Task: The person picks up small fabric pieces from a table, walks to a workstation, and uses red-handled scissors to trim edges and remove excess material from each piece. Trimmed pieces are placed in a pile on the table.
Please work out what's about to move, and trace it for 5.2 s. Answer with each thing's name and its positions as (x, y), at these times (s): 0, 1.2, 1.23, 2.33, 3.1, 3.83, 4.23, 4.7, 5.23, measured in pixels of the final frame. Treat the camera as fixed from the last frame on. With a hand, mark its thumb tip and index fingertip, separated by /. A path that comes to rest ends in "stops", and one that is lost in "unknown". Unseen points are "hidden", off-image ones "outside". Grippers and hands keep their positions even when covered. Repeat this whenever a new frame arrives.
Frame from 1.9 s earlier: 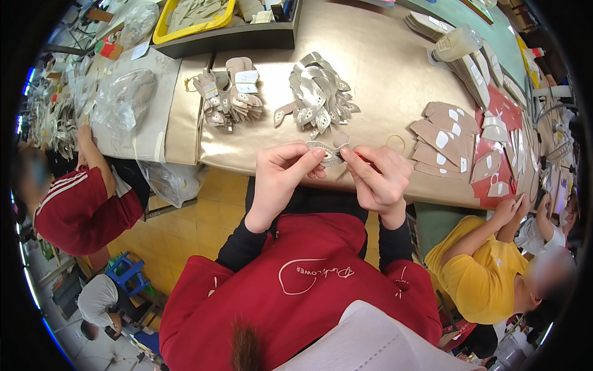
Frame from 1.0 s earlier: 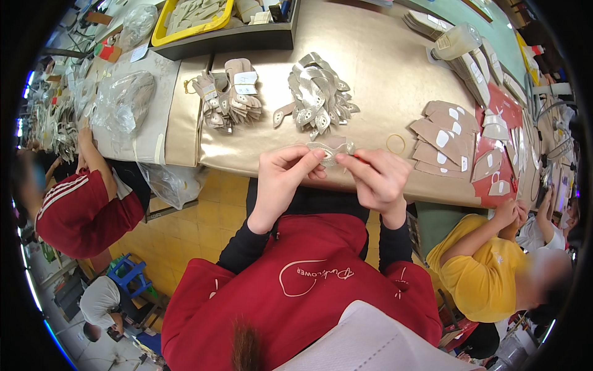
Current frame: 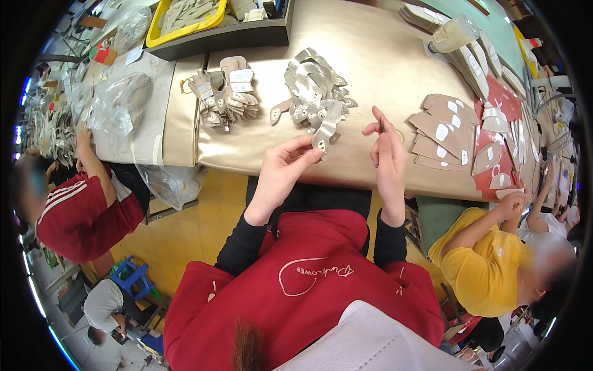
red-handled thread scissors: (381, 128) (359, 167) (359, 167) (363, 146) (365, 149) (366, 151) (337, 156) (358, 162) (383, 169)
U-shaped metallic fabric piece: (328, 121) (340, 128) (340, 128) (308, 106) (338, 126) (324, 106) (333, 106) (334, 107) (345, 170)
left hand: (317, 152)/(321, 138) (319, 157)/(324, 144) (320, 157)/(324, 144) (279, 135)/(289, 124) (309, 148)/(316, 153) (320, 153)/(314, 143) (323, 150)/(326, 146) (320, 151)/(326, 150) (315, 169)/(317, 179)
right hand: (378, 131)/(376, 106) (348, 172)/(335, 160) (348, 173)/(335, 160) (354, 143)/(357, 126) (330, 152)/(323, 138) (355, 148)/(359, 131) (340, 159)/(337, 143) (339, 159)/(335, 146) (364, 173)/(362, 163)

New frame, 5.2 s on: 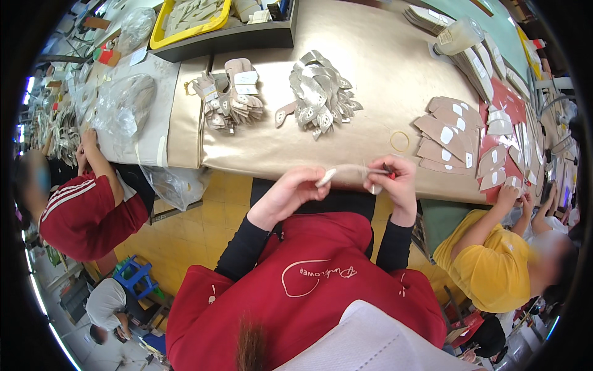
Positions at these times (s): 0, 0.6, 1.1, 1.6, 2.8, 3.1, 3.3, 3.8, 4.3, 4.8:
red-handled thread scissors: (387, 173) (401, 127) (353, 160) (380, 143) (396, 158) (408, 161) (410, 166) (373, 182) (372, 182) (371, 177)
U-shaped metallic fabric piece: (350, 173) (375, 141) (375, 141) (375, 141) hidden hidden hidden hidden hidden hidden
U-shaped metallic fabric piece: hidden (308, 100) (335, 120) (333, 132) (372, 147) stops
left hand: (319, 172)/(322, 182) (308, 122)/(301, 115) (316, 151)/(323, 133) (312, 165)/(320, 139) (343, 153)/(347, 144) (345, 163)/(348, 155) (353, 170)/(355, 162) (351, 165)/(355, 159) (349, 170)/(356, 158) (348, 173)/(355, 160)
right hand: (368, 176)/(367, 167) (390, 124)/(396, 113) (348, 161)/(348, 141) (355, 143)/(373, 112) (384, 156)/(384, 157) (396, 156)/(400, 153) (402, 168)/(407, 154) (368, 181)/(371, 169) stops

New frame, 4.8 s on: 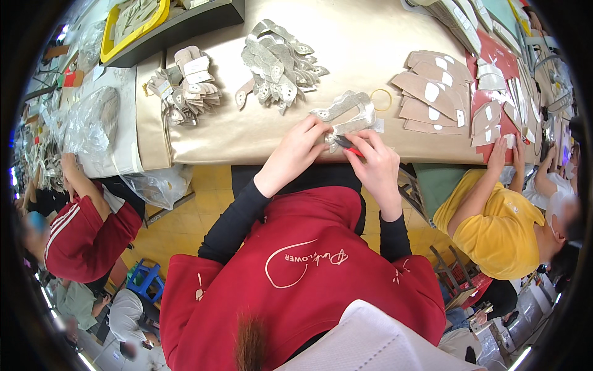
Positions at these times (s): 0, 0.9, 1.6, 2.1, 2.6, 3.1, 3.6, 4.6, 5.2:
red-handled thread scissors: (350, 147) (354, 145) (368, 149) (358, 153) (346, 150) (394, 142) (393, 155) (362, 125) hidden
U-shaped metallic fabric piece: hidden hidden hidden hidden hidden hidden (273, 43) (318, 143) (302, 154)
left hand: (324, 145)/(330, 130) (325, 144)/(331, 129) (332, 145)/(333, 136) (329, 140)/(329, 138) (329, 138)/(329, 135) (278, 91)/(278, 81) (271, 54)/(268, 38) (305, 147)/(311, 135) (301, 154)/(305, 148)
right hand: (350, 150)/(351, 138) (347, 148)/(350, 134) (361, 149)/(366, 134) (350, 153)/(355, 139) (341, 149)/(344, 140) (383, 138)/(392, 126) (380, 150)/(391, 134) (341, 135)/(343, 102) (337, 154)/(325, 143)

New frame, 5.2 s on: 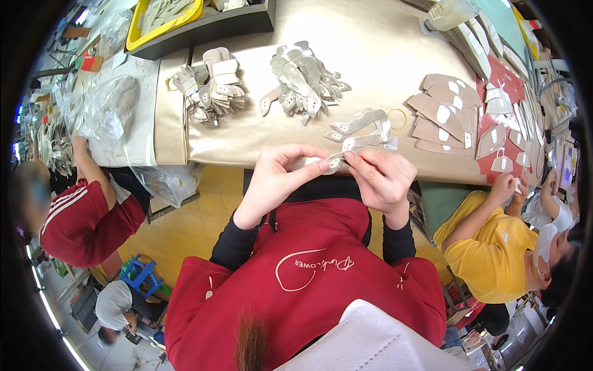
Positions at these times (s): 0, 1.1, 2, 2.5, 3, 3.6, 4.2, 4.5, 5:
red-handled thread scissors: hidden (371, 172) (373, 173) (376, 159) (352, 173) stops
U-shaped metallic fabric piece: (322, 163) (329, 175) (336, 184) (327, 172) (314, 173) stops
left hand: (322, 164)/(326, 158) (329, 179)/(333, 172) (326, 177)/(323, 187) (326, 172)/(328, 168) (323, 171)/(322, 168) (322, 171)/(320, 168) (317, 170)/(319, 170) (318, 167)/(319, 166) (322, 170)/(320, 168)
right hand: (355, 167)/(346, 155) (350, 176)/(350, 162) (351, 173)/(352, 186) (365, 165)/(362, 144) (338, 172)/(346, 148) (341, 174)/(345, 149) (334, 174)/(341, 151) (334, 172)/(340, 149) (339, 174)/(344, 150)

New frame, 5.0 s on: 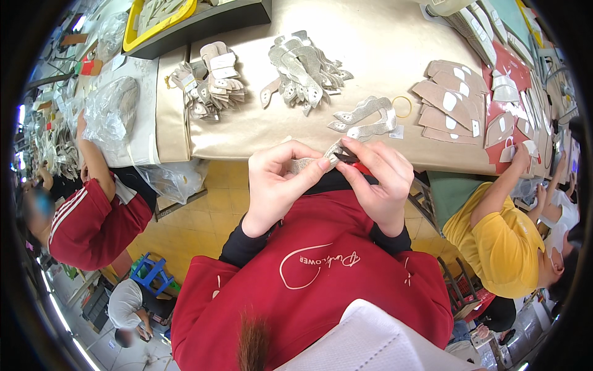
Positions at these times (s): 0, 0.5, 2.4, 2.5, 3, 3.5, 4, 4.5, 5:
red-handled thread scissors: (354, 162) (354, 172) (343, 177) (336, 178) (349, 176) (350, 175) (351, 174) (351, 173) (360, 148)
U-shaped metallic fabric piece: (315, 161) (324, 171) (317, 187) (316, 187) (311, 188) (317, 186) (316, 186) (314, 186) (286, 156)
left hand: (325, 162)/(322, 159) (324, 176)/(324, 172) (318, 178)/(309, 185) (314, 179)/(305, 186) (312, 176)/(307, 184) (317, 176)/(312, 184) (316, 172)/(313, 184) (315, 171)/(312, 181) (241, 117)/(256, 133)
right hand: (343, 165)/(347, 140) (337, 174)/(344, 156) (348, 181)/(332, 152) (346, 184)/(326, 166) (344, 186)/(325, 181) (344, 183)/(329, 175) (348, 182)/(328, 177) (347, 182)/(327, 181) (341, 149)/(330, 140)

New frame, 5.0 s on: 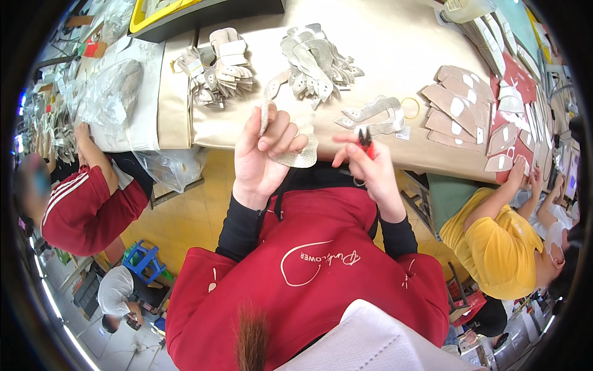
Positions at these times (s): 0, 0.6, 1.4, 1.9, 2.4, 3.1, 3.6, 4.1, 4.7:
red-handled thread scissors: (367, 146) (358, 149) (348, 143) (351, 141) (378, 133) (402, 127) (430, 165) (360, 184) (437, 177)
U-shaped metallic fabric piece: hidden hidden hidden hidden hidden (377, 121) (420, 138) (362, 137) (374, 128)
U-shaped metallic fabric piece: (379, 116) (379, 116) (379, 116) (379, 116) (379, 116) (378, 117) (421, 139) (364, 135) (376, 127)
U-shaped metallic fabric piece: (295, 148) (312, 154) (313, 144) (317, 148) (321, 146) (328, 136) (335, 142) (350, 135) (379, 130)
left hand: (251, 105)/(266, 123) (324, 147)/(307, 100) (325, 143)/(309, 97) (330, 146)/(311, 99) (331, 146)/(314, 100) (335, 141)/(332, 110) (334, 128)/(344, 122) (354, 146)/(359, 127) (336, 77)/(346, 62)
right hand: (348, 145)/(337, 136) (328, 152)/(329, 142) (348, 146)/(345, 126) (346, 147)/(340, 124) (358, 148)/(345, 130) (389, 125)/(403, 119) (415, 150)/(415, 146) (367, 172)/(353, 163) (433, 161)/(433, 151)

